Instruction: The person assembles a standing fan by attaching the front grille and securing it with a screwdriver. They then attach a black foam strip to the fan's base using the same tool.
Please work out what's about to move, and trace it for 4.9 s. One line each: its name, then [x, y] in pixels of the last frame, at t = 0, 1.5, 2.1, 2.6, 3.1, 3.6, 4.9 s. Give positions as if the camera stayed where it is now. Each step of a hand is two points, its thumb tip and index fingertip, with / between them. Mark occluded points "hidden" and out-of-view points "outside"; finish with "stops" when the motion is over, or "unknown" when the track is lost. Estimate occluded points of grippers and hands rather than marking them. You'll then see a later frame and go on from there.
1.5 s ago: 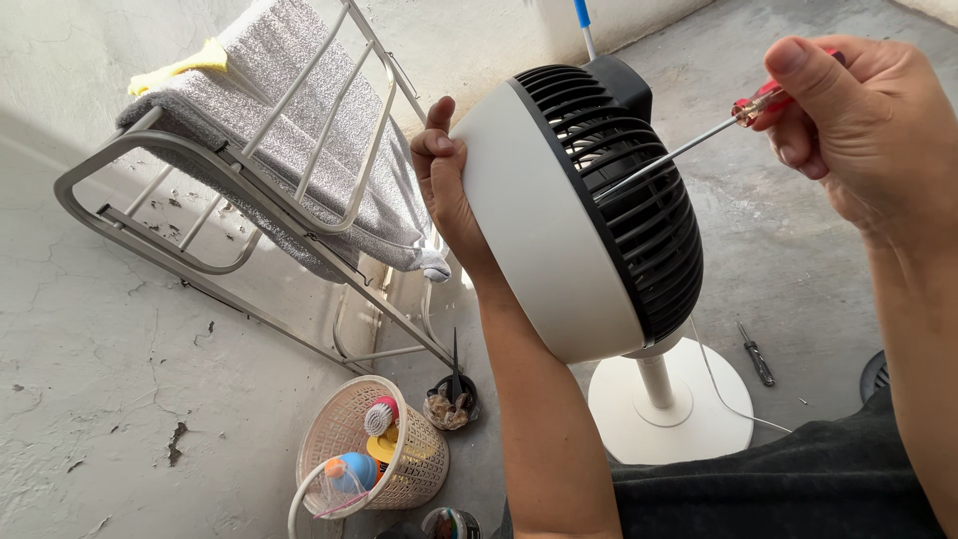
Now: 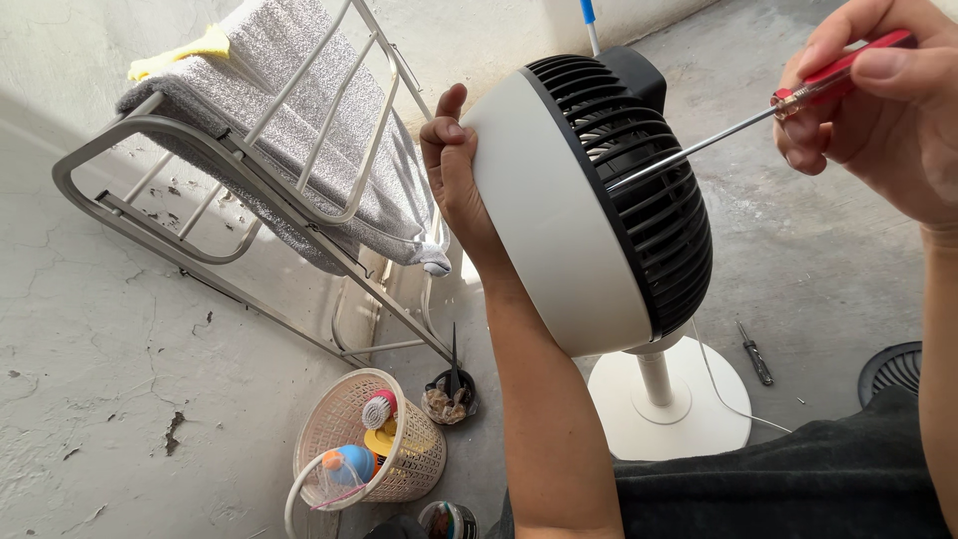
red-handled screwdriver: [766, 114] [752, 122] [755, 117] [744, 120] [745, 119] [747, 121] [767, 104]
right hand: [857, 54]/[817, 81] [808, 79]/[784, 94] [808, 81]/[784, 74] [801, 64]/[776, 78] [798, 64]/[771, 85] [804, 64]/[776, 87] [830, 39]/[814, 98]

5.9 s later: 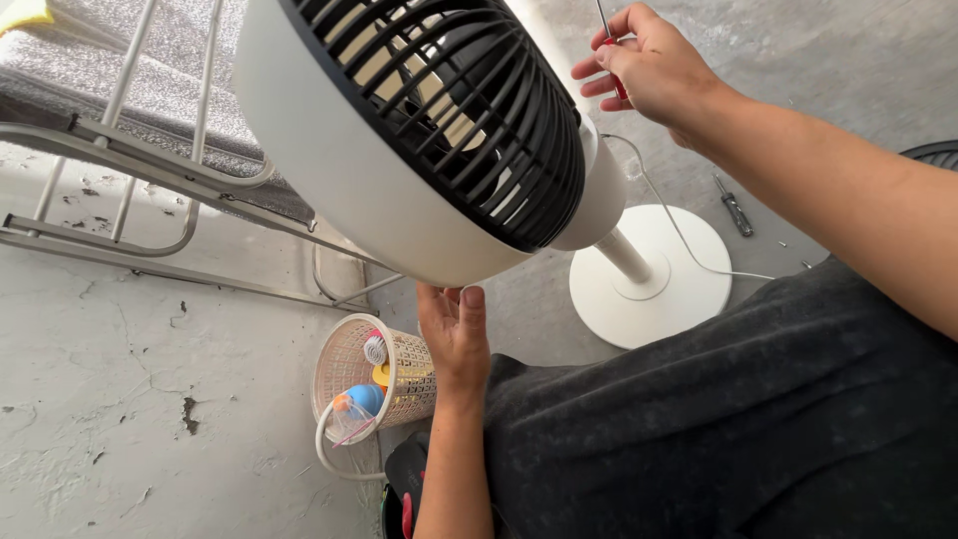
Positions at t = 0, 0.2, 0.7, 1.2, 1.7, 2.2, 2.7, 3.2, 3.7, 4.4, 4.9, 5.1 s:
red-handled screwdriver: [609, 40] [600, 77] [578, 118] [586, 130] [579, 145] [577, 173] hidden hidden hidden [592, 186] [548, 240] [538, 234]
white standing fan with black grille: [472, 150] [459, 142] [419, 176] [422, 175] [435, 176] [459, 191] [511, 177] [566, 149] [475, 154] [473, 176] [468, 148] [479, 144]
left hand: [478, 288]/[462, 252] [501, 278]/[482, 255] [528, 286]/[512, 255] [520, 268]/[518, 248] [478, 262]/[481, 245] [446, 251]/[466, 240] [454, 249]/[436, 221] [442, 250]/[378, 198] [414, 256]/[381, 215] [436, 246]/[408, 206] [423, 242]/[388, 205] [418, 239]/[390, 203]
right hand: [609, 52]/[600, 48] [602, 92]/[591, 88] [582, 137]/[572, 134] [585, 142]/[580, 141] [581, 154]/[574, 153] [578, 176]/[572, 180] [578, 169]/[579, 179] [531, 132]/[532, 138] unknown

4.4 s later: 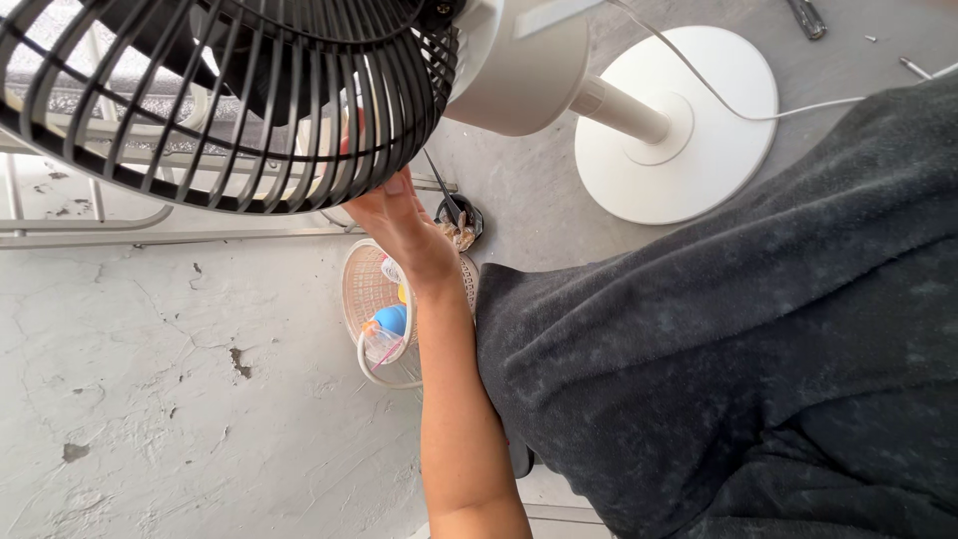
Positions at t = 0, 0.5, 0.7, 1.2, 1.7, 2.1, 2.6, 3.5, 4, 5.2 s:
red-handled screwdriver: [557, 12] [490, 125] [477, 120] [527, 96] [543, 96] [540, 95] [539, 88] [549, 75] [548, 63] [551, 68]
white standing fan with black grille: [329, 82] [311, 42] [324, 30] [345, 25] [356, 27] [364, 13] [364, 13] outside outside outside
left hand: [390, 166]/[356, 125] [380, 165]/[337, 131] [372, 164]/[339, 127] [369, 163]/[339, 122] [378, 163]/[340, 122] [416, 214]/[393, 173] [478, 260]/[483, 260] [365, 182]/[276, 135] [353, 165]/[322, 121] [351, 173]/[321, 114]
right hand: [700, 13]/[670, 12] [596, 142]/[532, 109] [579, 134]/[530, 109] [570, 130]/[528, 108] [568, 126]/[524, 102] [568, 122]/[511, 97] [563, 125]/[521, 93] [568, 115]/[544, 85] [570, 106]/[544, 75] [565, 108]/[542, 70]

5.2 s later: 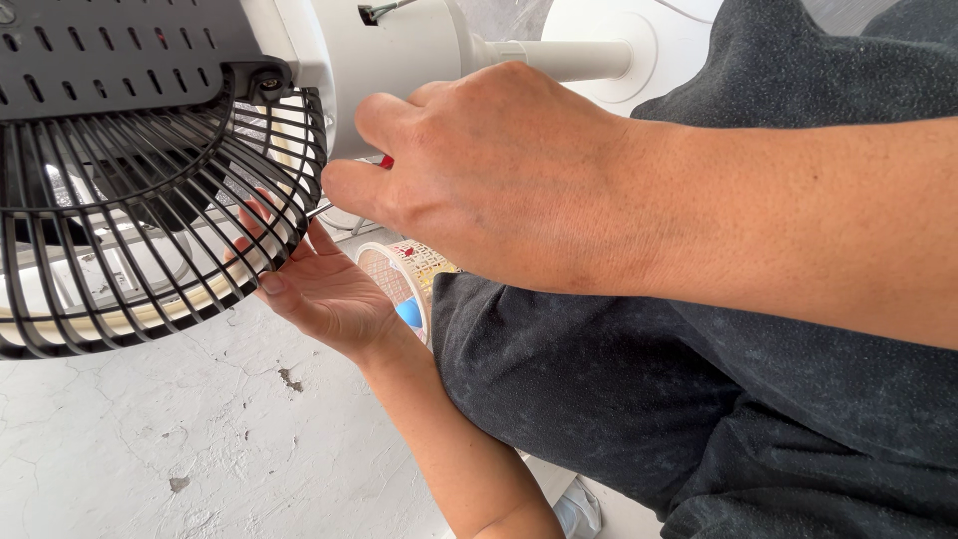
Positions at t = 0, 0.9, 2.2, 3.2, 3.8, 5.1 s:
red-handled screwdriver: [385, 165] [347, 189] [395, 134] [362, 148] [352, 137] [377, 167]
white standing fan with black grille: [202, 150] [195, 149] [182, 163] [173, 155] [171, 164] [116, 200]
left hand: [268, 280]/[237, 228] [267, 277]/[234, 226] [277, 264]/[234, 221] [269, 267]/[223, 223] [263, 270]/[220, 225] [296, 263]/[254, 231]
right hand: [413, 196]/[375, 170] [372, 173]/[329, 149] [365, 167]/[398, 127] [368, 166]/[369, 140] [355, 157]/[346, 103] [405, 182]/[371, 147]

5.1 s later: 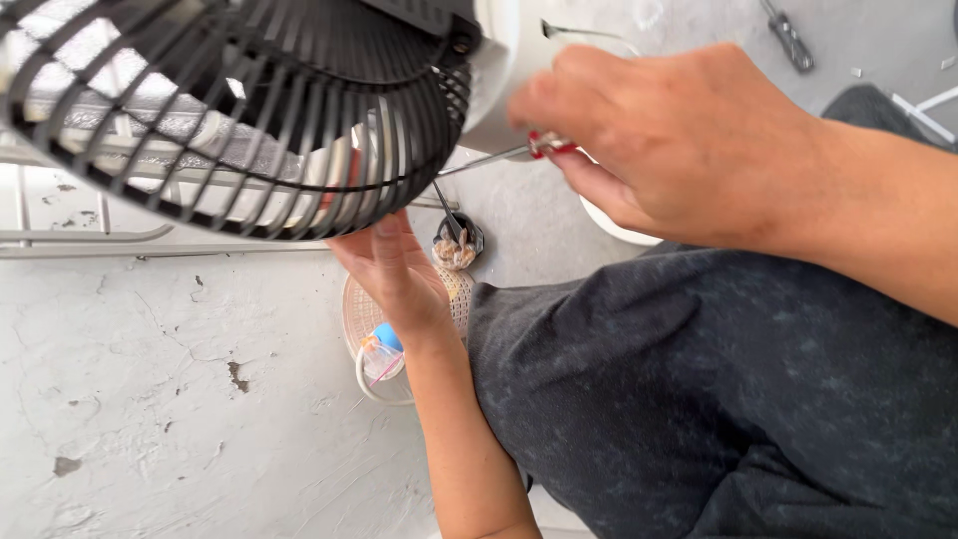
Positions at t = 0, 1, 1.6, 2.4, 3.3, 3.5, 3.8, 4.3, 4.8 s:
red-handled screwdriver: [536, 145] [520, 139] [517, 138] [513, 137] [520, 137] [523, 137] [528, 131] [521, 135] [541, 114]
white standing fan with black grille: [307, 97] [306, 96] [325, 91] [329, 89] [327, 103] [341, 98] [340, 96] [333, 100] [332, 100]
left hand: [385, 218]/[332, 179] [380, 231]/[339, 180] [379, 234]/[354, 167] [378, 230]/[351, 169] [394, 212]/[342, 178] [402, 206]/[347, 172] [405, 209]/[340, 173] [400, 208]/[344, 174] [401, 212]/[344, 180]
right hand: [554, 166]/[539, 127] [561, 130]/[589, 113] [555, 151]/[531, 129] [578, 135]/[555, 112] [540, 161]/[533, 127] [536, 159]/[529, 120] [536, 144]/[541, 126] [533, 156]/[528, 124] [531, 129]/[540, 124]

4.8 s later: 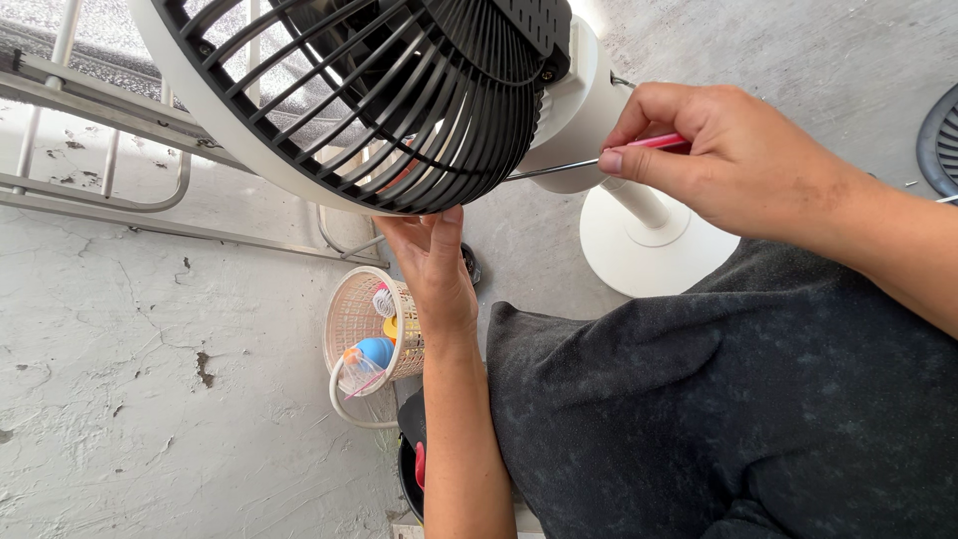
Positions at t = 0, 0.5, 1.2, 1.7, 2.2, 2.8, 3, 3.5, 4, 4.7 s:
red-handled screwdriver: [614, 154] [604, 166] [606, 169] [602, 189] [598, 179] outside outside outside [844, 130] [701, 160]
white standing fan with black grille: [416, 97] [415, 94] [408, 90] [402, 90] [394, 85] [526, 91] [536, 84] [394, 100] stops
curved black strip: hidden hidden hidden hidden hidden outside outside outside [952, 123] [618, 166]
left hand: [460, 209]/[402, 170] [457, 209]/[409, 179] [458, 204]/[406, 169] [456, 206]/[401, 164] [445, 219]/[383, 168] [450, 206]/[400, 154] [470, 203]/[406, 162] [556, 269]/[546, 217] [744, 186]/[715, 98] [570, 156]/[578, 165]
right hand: [606, 164]/[606, 163] [609, 189]/[612, 163] [607, 176]/[610, 184] [605, 213]/[595, 180] [601, 192]/[600, 184] [851, 187]/[831, 178] outside outside [781, 184]/[793, 169] [739, 182]/[721, 154]

